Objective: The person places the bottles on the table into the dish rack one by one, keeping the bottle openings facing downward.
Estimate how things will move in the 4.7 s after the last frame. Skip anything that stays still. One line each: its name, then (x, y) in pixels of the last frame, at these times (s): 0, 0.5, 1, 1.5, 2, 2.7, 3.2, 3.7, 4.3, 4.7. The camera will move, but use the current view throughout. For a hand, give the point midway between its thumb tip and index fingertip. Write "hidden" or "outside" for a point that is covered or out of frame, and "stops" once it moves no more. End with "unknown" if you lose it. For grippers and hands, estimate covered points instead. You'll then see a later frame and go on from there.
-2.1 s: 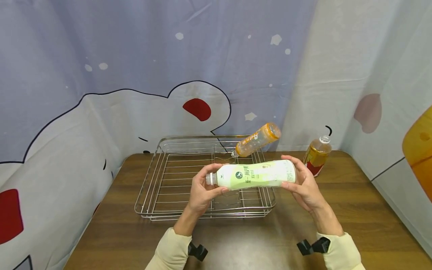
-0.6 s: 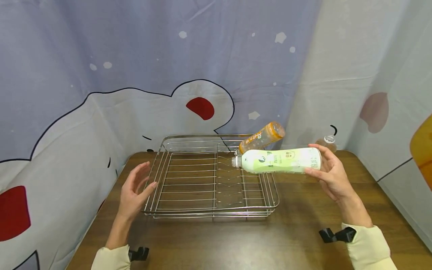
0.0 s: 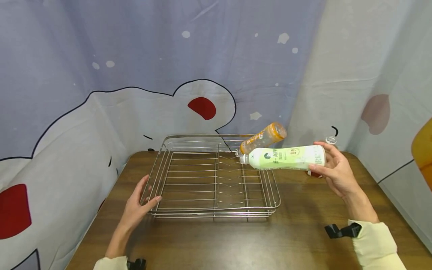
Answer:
green and white labeled bottle: (286, 157) (283, 158) (281, 163) (279, 163) (271, 166) (269, 166) stops
right hand: (307, 155) (305, 154) (301, 158) (292, 157) (280, 158) (276, 157) (276, 153) (275, 136) stops

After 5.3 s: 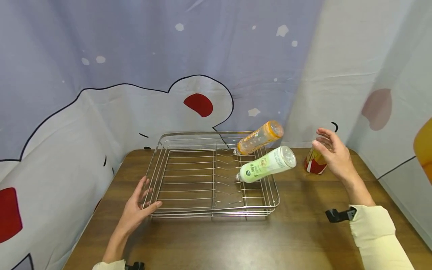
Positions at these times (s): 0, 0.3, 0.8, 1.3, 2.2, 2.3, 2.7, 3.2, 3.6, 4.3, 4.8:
red and gold labeled bottle: (317, 160) (317, 160) (324, 154) (322, 154) (325, 154) (326, 153) (331, 151) (338, 150) (342, 146) (345, 143) (340, 151)
left hand: (151, 188) (151, 188) (151, 188) (151, 189) (151, 188) (151, 188) (151, 188) (151, 188) (151, 188) (149, 184) (157, 176)
right hand: (311, 135) (328, 139) (325, 148) (321, 153) (319, 159) (320, 159) (324, 157) (330, 154) (332, 148) (324, 143) (314, 145)

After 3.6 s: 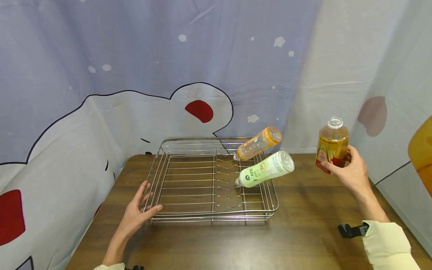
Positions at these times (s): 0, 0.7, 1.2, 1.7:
red and gold labeled bottle: (332, 147) (326, 140) (313, 142) (291, 147)
left hand: (152, 191) (151, 187) (158, 179) (176, 172)
right hand: (329, 153) (321, 147) (310, 149) (295, 152)

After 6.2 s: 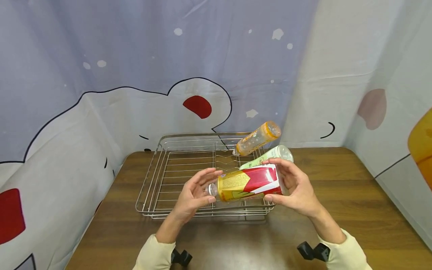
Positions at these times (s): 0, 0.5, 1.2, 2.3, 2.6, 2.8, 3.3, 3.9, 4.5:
red and gold labeled bottle: (246, 183) (258, 177) (281, 171) (277, 180) (275, 181) (273, 183) (270, 186) stops
left hand: (215, 183) (180, 175) (140, 181) (152, 189) stops
right hand: (264, 178) (277, 173) (300, 169) (289, 175) (283, 176) (279, 177) (272, 181) stops

